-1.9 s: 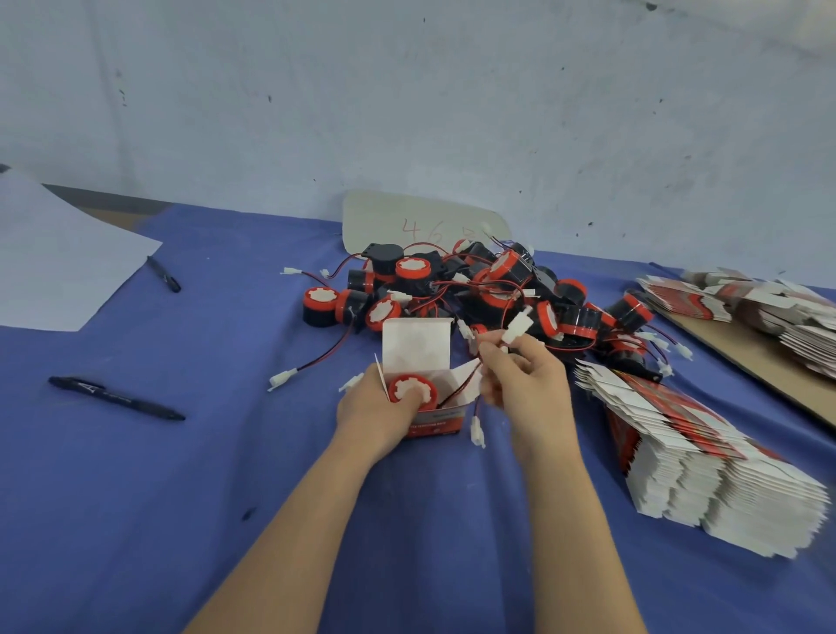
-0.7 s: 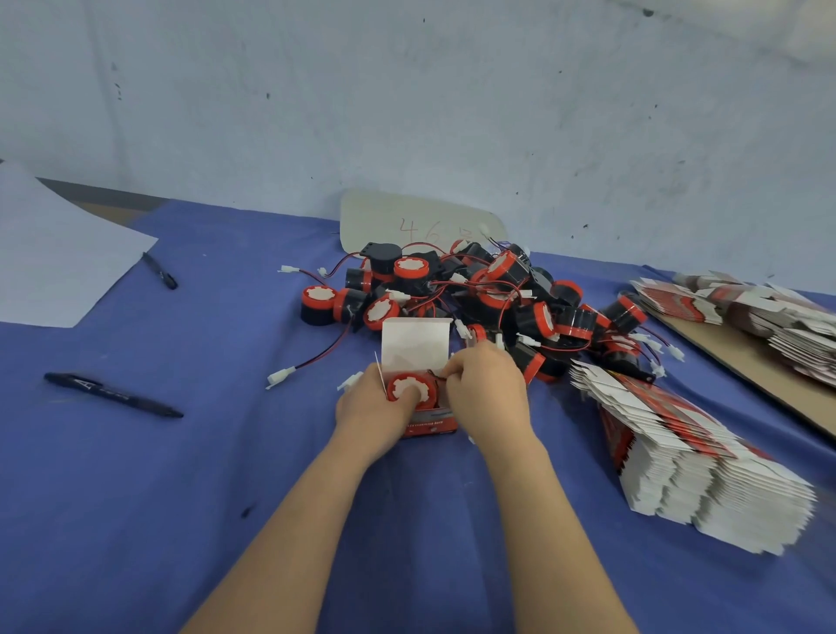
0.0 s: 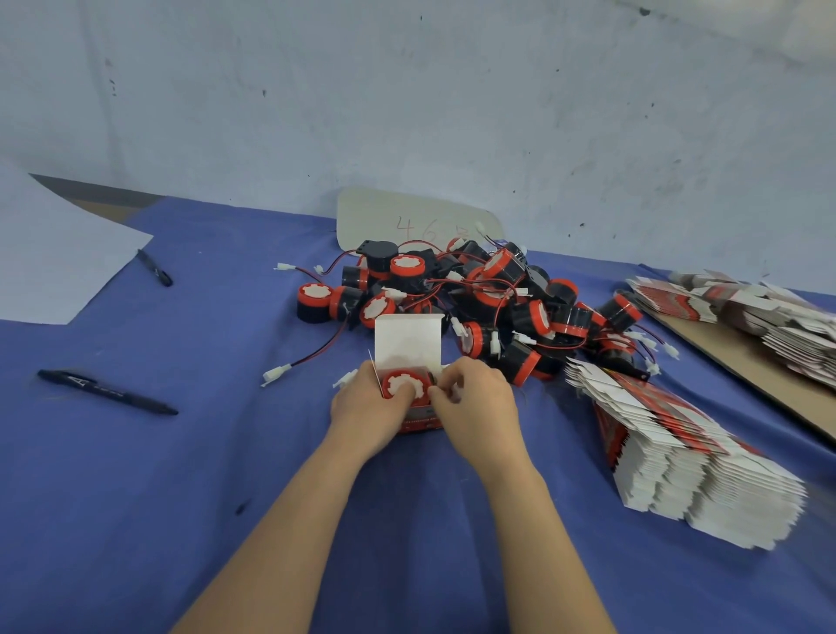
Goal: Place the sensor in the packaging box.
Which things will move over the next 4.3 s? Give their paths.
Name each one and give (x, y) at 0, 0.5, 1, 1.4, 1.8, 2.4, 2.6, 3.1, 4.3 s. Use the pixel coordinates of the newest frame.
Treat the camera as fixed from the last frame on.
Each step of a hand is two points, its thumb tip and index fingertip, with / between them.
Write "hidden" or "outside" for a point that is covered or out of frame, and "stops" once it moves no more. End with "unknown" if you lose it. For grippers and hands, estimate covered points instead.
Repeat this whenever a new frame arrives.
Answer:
left hand: (413, 381)/(400, 371) (409, 374)/(404, 368) (409, 380)/(395, 368) (414, 375)/(404, 371) (415, 379)/(399, 369) (415, 380)/(404, 368) (413, 381)/(405, 369) (409, 372)/(370, 329) (424, 386)/(424, 357)
right hand: (435, 385)/(439, 385) (425, 364)/(427, 379) (454, 376)/(437, 356) (416, 364)/(432, 374) (432, 358)/(431, 359) (443, 378)/(435, 375) (444, 379)/(442, 377) (449, 354)/(442, 374) (436, 380)/(433, 357)

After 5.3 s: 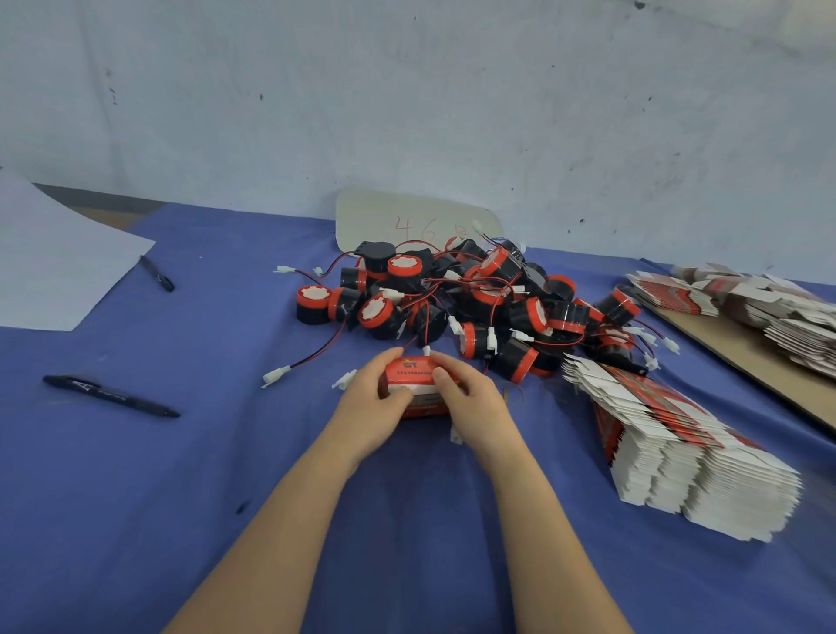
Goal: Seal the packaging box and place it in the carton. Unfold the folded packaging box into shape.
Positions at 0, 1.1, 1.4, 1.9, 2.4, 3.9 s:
red and white packaging box: (417, 384) (412, 369) (462, 340) outside hidden hidden
red and white packaging box: hidden hidden hidden hidden (739, 427) (437, 288)
left hand: (405, 384)/(403, 343) (393, 355)/(393, 342) (445, 324)/(426, 289) outside (703, 357)/(689, 349) (406, 252)/(381, 234)
right hand: (437, 367)/(430, 345) (435, 357)/(438, 334) (490, 333)/(492, 313) unknown

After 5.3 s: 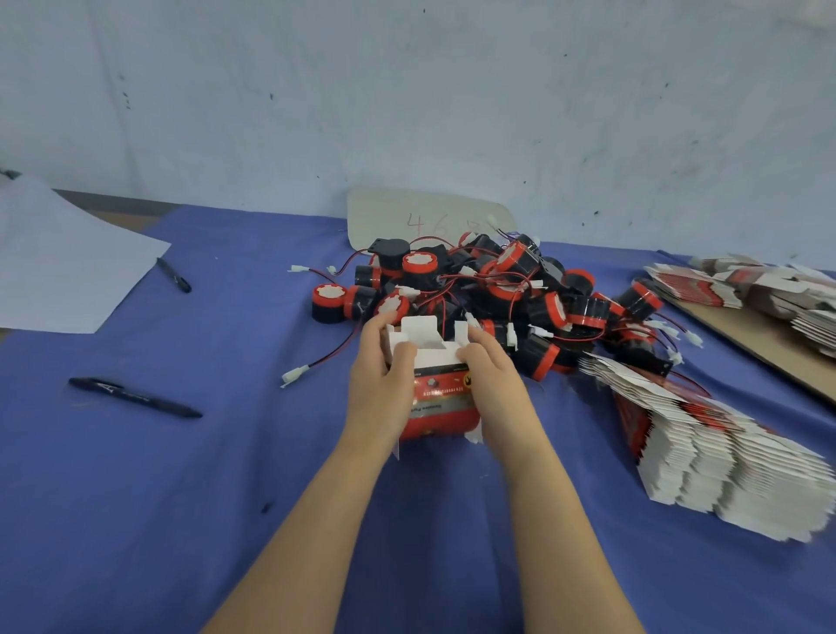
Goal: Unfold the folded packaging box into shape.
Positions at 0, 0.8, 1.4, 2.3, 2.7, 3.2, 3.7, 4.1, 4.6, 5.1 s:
red and white packaging box: (434, 379) (435, 386) (454, 379) (435, 402) (429, 407) (418, 417) (439, 385) (439, 355) (457, 345) (412, 352)
left hand: (402, 345)/(405, 308) (436, 349)/(410, 326) (458, 366)/(440, 320) (434, 338)/(412, 338) (421, 332)/(426, 362) (399, 350)/(407, 371) (406, 331)/(428, 355) (377, 333)/(412, 354) (478, 356)/(425, 301) (384, 349)/(389, 332)
right hand: (458, 348)/(443, 324) (473, 328)/(437, 355) (508, 327)/(466, 361) (450, 332)/(438, 349) (459, 322)/(447, 385) (448, 332)/(453, 387) (471, 350)/(457, 368) (496, 319)/(453, 325) (461, 356)/(459, 328) (421, 344)/(435, 330)

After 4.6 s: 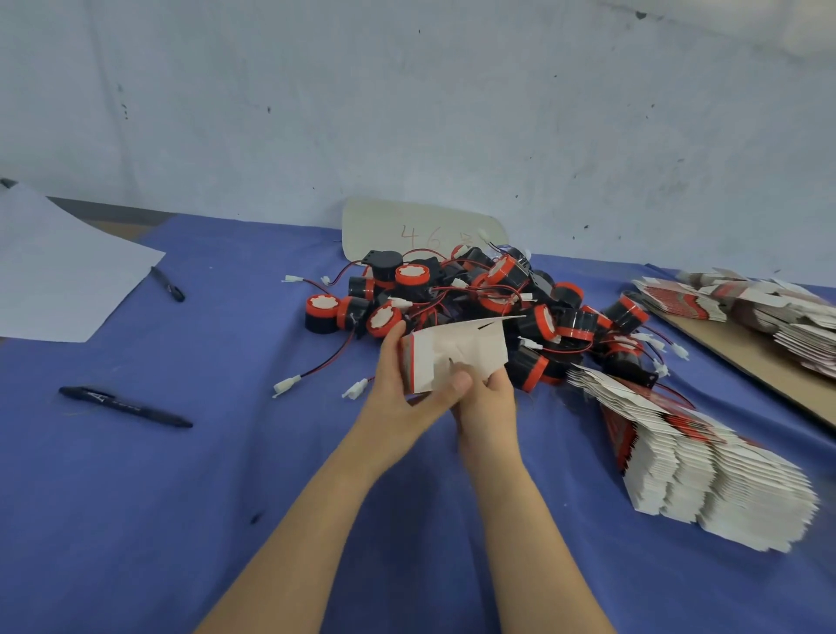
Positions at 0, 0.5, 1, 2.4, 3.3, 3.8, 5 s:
red and white packaging box: (447, 357) (403, 363) (410, 364) (418, 366) (430, 373) (440, 375) (372, 339)
left hand: (467, 367)/(416, 313) (375, 360)/(380, 343) (397, 369)/(396, 368) (383, 378)/(387, 354) (397, 376)/(390, 349) (415, 372)/(402, 342) (385, 346)/(354, 356)
right hand: (452, 367)/(449, 340) (411, 355)/(426, 341) (425, 350)/(420, 349) (420, 362)/(435, 356) (433, 387)/(429, 363) (434, 392)/(435, 379) (489, 395)/(505, 378)

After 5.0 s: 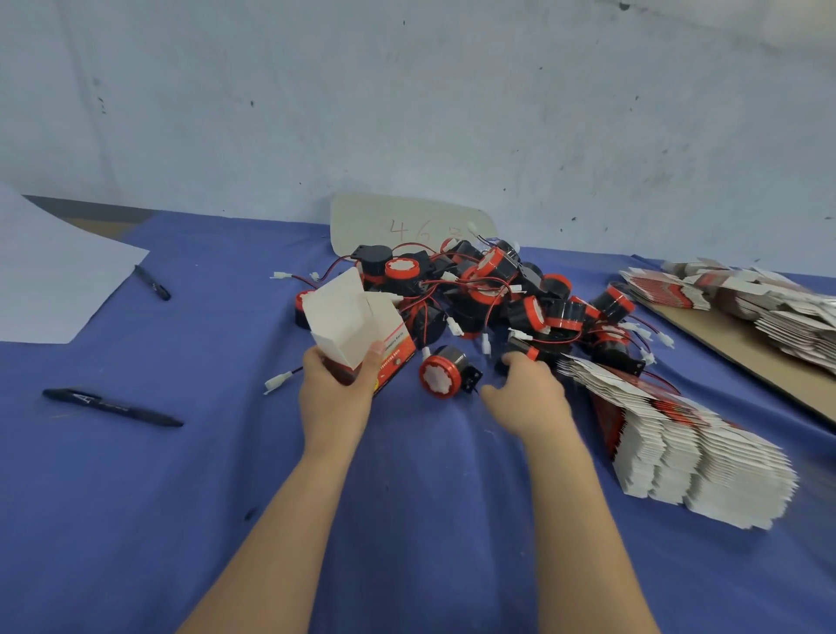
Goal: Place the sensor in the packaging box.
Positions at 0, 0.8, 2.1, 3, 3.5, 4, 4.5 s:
red and white packaging box: (363, 333) (420, 396) (414, 384) (403, 387) (414, 385) (407, 387) (408, 389)
red and black wired sensor: (447, 373) (417, 350) (392, 380) stops
left hand: (376, 340)/(345, 351) (432, 400)/(392, 372) (402, 369)/(382, 351) (409, 373)/(388, 358) (407, 373)/(383, 351) (412, 372)/(387, 356) (387, 371)/(386, 361)
right hand: (481, 386)/(496, 369) (414, 333)/(403, 324) (475, 366)/(485, 377) (403, 350)/(404, 349) (442, 327)/(431, 322) (422, 358)/(426, 369) (402, 375)/(407, 370)

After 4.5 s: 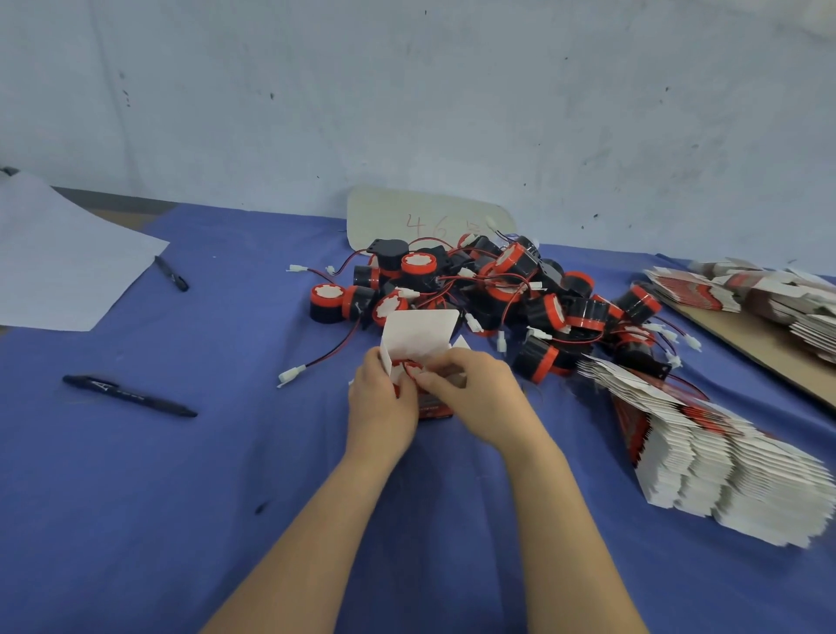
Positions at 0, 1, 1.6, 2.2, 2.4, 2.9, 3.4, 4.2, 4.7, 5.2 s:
red and white packaging box: (422, 386) (423, 376) (428, 383) (418, 379) (417, 377) (417, 373) (428, 389) (428, 389) (427, 394) (438, 399)
red and black wired sensor: (405, 374) (412, 379) (418, 382) (403, 379) (401, 378) (415, 380) (419, 384) (422, 382) hidden hidden
left hand: (401, 367)/(401, 357) (410, 370)/(397, 366) (414, 374)/(398, 367) (404, 369)/(391, 355) (404, 368)/(387, 351) (382, 352)/(397, 357) (396, 373)/(400, 346) (396, 367)/(404, 339) (387, 367)/(414, 355) (419, 376)/(432, 361)
right hand: (416, 371)/(422, 367) (448, 376)/(433, 378) (460, 381)/(444, 382) (430, 373)/(432, 392) (424, 374)/(431, 394) (419, 371)/(420, 383) (499, 333)/(481, 320) (455, 352)/(443, 349) (435, 378)/(429, 375) (470, 404)/(454, 361)

